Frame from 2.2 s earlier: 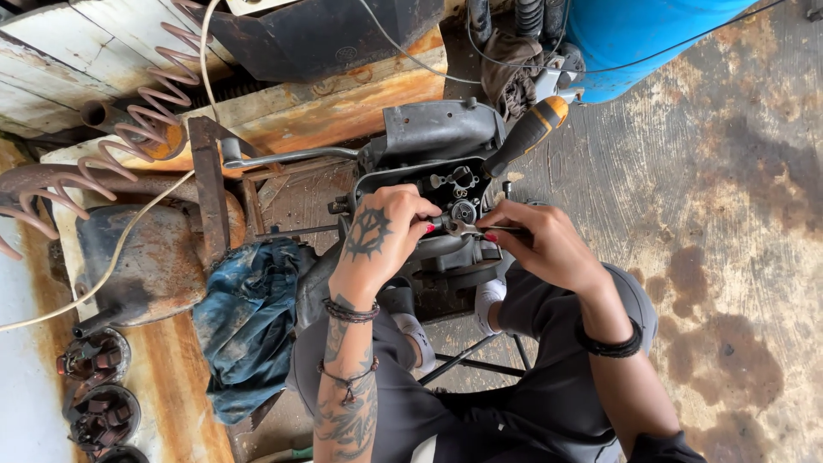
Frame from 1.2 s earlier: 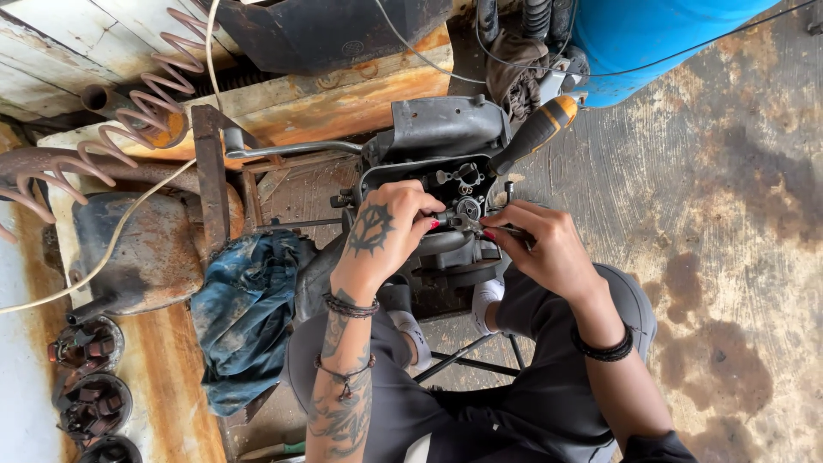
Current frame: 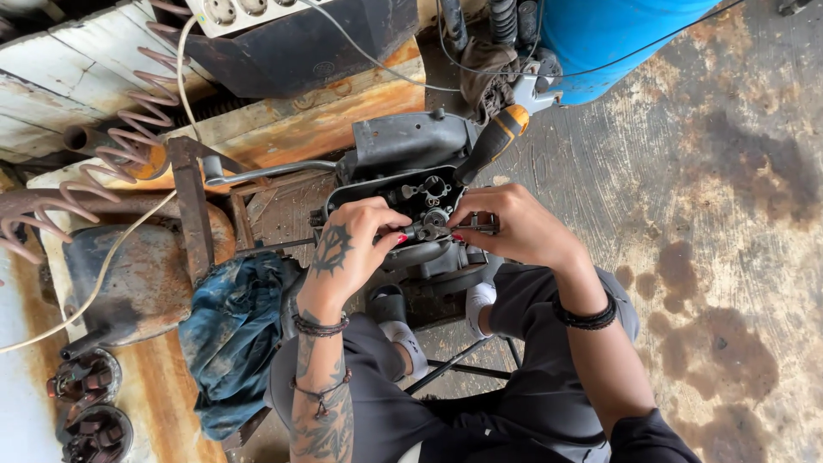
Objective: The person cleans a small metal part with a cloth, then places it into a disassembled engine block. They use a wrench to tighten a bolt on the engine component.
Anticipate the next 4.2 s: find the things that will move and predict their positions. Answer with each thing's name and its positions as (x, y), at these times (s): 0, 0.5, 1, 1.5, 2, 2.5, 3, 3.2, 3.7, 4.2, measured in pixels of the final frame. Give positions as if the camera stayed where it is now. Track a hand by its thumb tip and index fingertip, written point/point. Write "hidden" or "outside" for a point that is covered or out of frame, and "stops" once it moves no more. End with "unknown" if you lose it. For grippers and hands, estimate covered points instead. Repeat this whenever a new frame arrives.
small silver combination wrench: (463, 229) (462, 230) (459, 231) (450, 238) (449, 245) (434, 281) (457, 262) (465, 240) (458, 241) (454, 238)
right hand: (457, 232)/(448, 228) (460, 237)/(455, 226) (456, 237)/(455, 227) (454, 244)/(458, 237) (450, 247)/(457, 246) (427, 260)/(432, 268) (453, 263)/(456, 254) (459, 249)/(454, 235) (457, 243)/(453, 235) (452, 239)/(450, 235)

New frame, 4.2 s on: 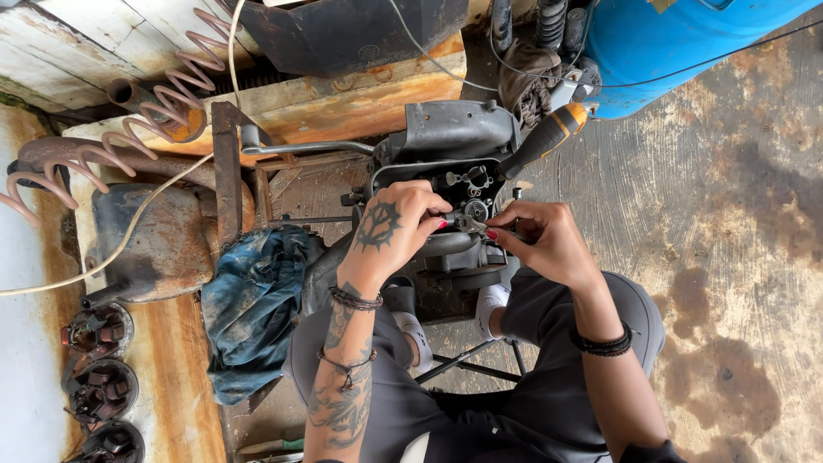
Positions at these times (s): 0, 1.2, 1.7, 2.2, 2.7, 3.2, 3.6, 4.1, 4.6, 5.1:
small silver combination wrench: (492, 231) (458, 269) (507, 236) (507, 234) (500, 234) (488, 240) (491, 237) (485, 256) (449, 270) (455, 273)
right hand: (490, 233)/(488, 228) (457, 250)/(461, 253) (510, 243)/(491, 222) (511, 235)/(495, 223) (503, 232)/(490, 226) (495, 244)/(484, 234) (496, 241)/(487, 230) (481, 254)/(477, 247) (450, 260)/(452, 263) (451, 272)/(447, 269)

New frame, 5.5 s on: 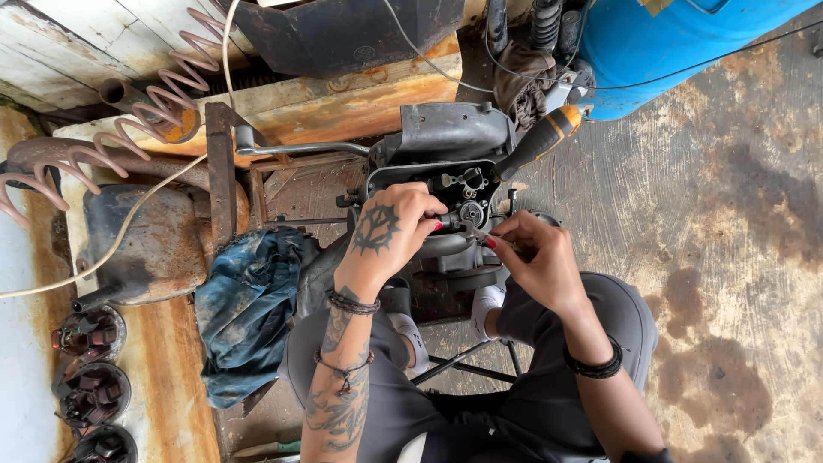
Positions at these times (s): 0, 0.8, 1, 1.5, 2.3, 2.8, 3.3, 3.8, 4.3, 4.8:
small silver combination wrench: (487, 239) (475, 241) (473, 250) (455, 274) (423, 265) (451, 274) (445, 286) (504, 233) (496, 235) (495, 230)
right hand: (490, 241)/(491, 235) (478, 242)/(480, 246) (470, 250)/(471, 254) (451, 250)/(455, 260) (437, 245)/(441, 259) (449, 249)/(455, 260) (437, 274)/(437, 281) (501, 234)/(495, 224) (492, 233)/(487, 227) (493, 228)/(489, 224)

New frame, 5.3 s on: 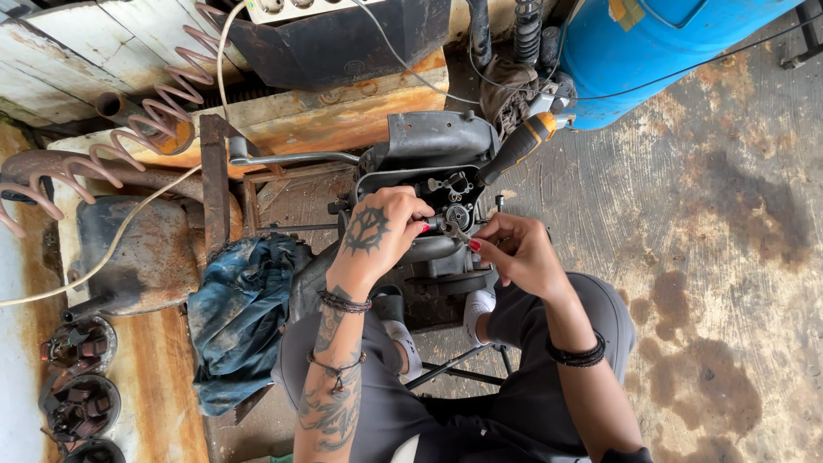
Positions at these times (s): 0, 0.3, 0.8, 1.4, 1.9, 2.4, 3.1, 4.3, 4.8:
small silver combination wrench: (471, 242) (465, 245) (433, 275) (474, 243) (473, 239) (476, 234) (472, 251) (425, 271) (422, 268)
left hand: (418, 224)/(426, 214) (420, 223)/(428, 216) (422, 223)/(431, 214) (420, 223)/(429, 216) (420, 222)/(429, 213) (420, 223)/(428, 213) (420, 223)/(428, 213) (421, 223)/(428, 212) (417, 271)/(413, 251)
right hand: (472, 247)/(473, 242) (467, 249)/(468, 249) (437, 254)/(440, 260) (474, 244)/(474, 238) (472, 238)/(473, 236) (475, 233)/(475, 231) (466, 244)/(467, 245) (433, 243)/(436, 256) (431, 243)/(434, 256)

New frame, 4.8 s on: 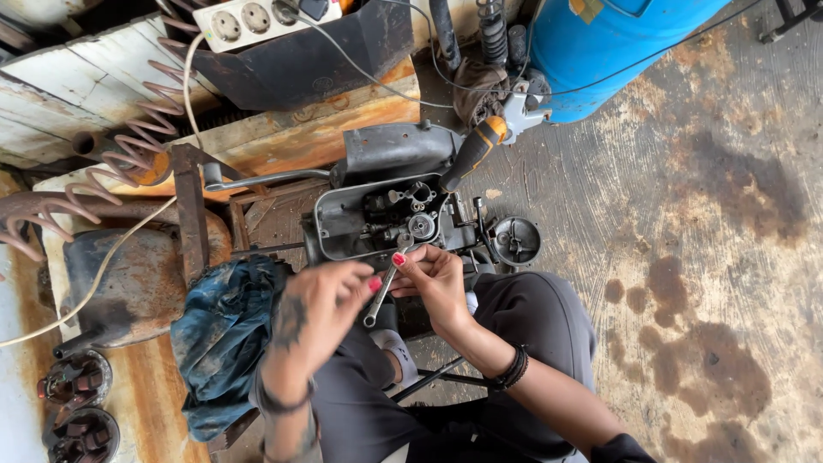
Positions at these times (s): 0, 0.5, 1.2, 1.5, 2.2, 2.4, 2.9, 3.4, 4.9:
small silver combination wrench: (387, 280) (377, 261) (371, 225) (378, 214) (371, 227) (373, 255) (453, 271) (442, 248) (422, 277)
left hand: (375, 285)/(370, 265) (352, 279)/(356, 266) (344, 213)/(347, 212) (362, 186)/(358, 185) (348, 214)/(343, 209) (342, 267)/(345, 268) (473, 289)/(465, 288) (427, 286)/(426, 282) (377, 230)/(391, 222)
right hand: (394, 254)/(399, 267) (402, 253)/(402, 266) (442, 225)/(438, 235) (443, 224)/(438, 233) (446, 220)/(443, 231) (447, 222)/(444, 234) (443, 247)/(447, 246) (438, 255)/(436, 255) (417, 272)/(418, 264)

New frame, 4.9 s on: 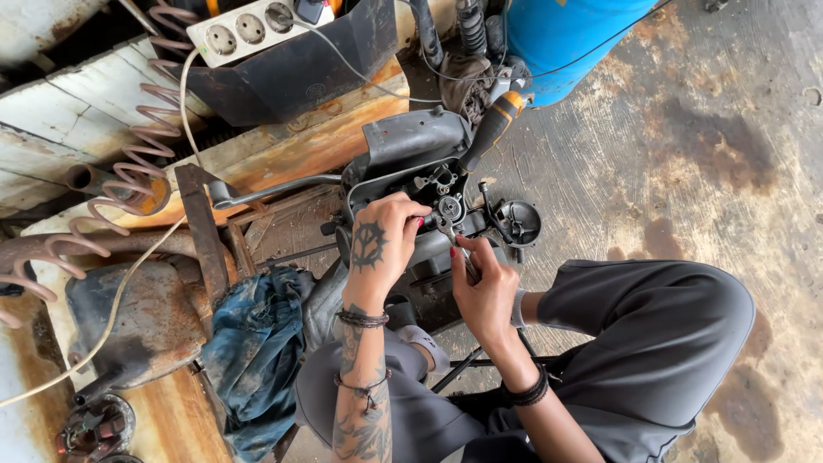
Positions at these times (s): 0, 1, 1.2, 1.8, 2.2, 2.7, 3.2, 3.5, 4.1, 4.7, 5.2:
small silver combination wrench: (463, 257) (439, 267) (421, 276) (403, 244) (406, 238) (404, 236) (451, 264) (461, 260) (457, 274) (405, 249) (407, 247)
left hand: (415, 216)/(427, 207) (420, 219)/(430, 208) (416, 217)/(428, 208) (393, 204)/(397, 192) (375, 206)/(374, 184) (377, 211)/(378, 191) stops
right hand: (456, 253)/(457, 246) (441, 276)/(428, 265) (422, 270)/(416, 266) (409, 242)/(403, 244) (412, 237)/(404, 239) (410, 235)/(402, 239) (453, 261)/(451, 265) (456, 255)/(457, 257) (456, 270)/(456, 273) (407, 244)/(408, 255) (412, 239)/(411, 253)

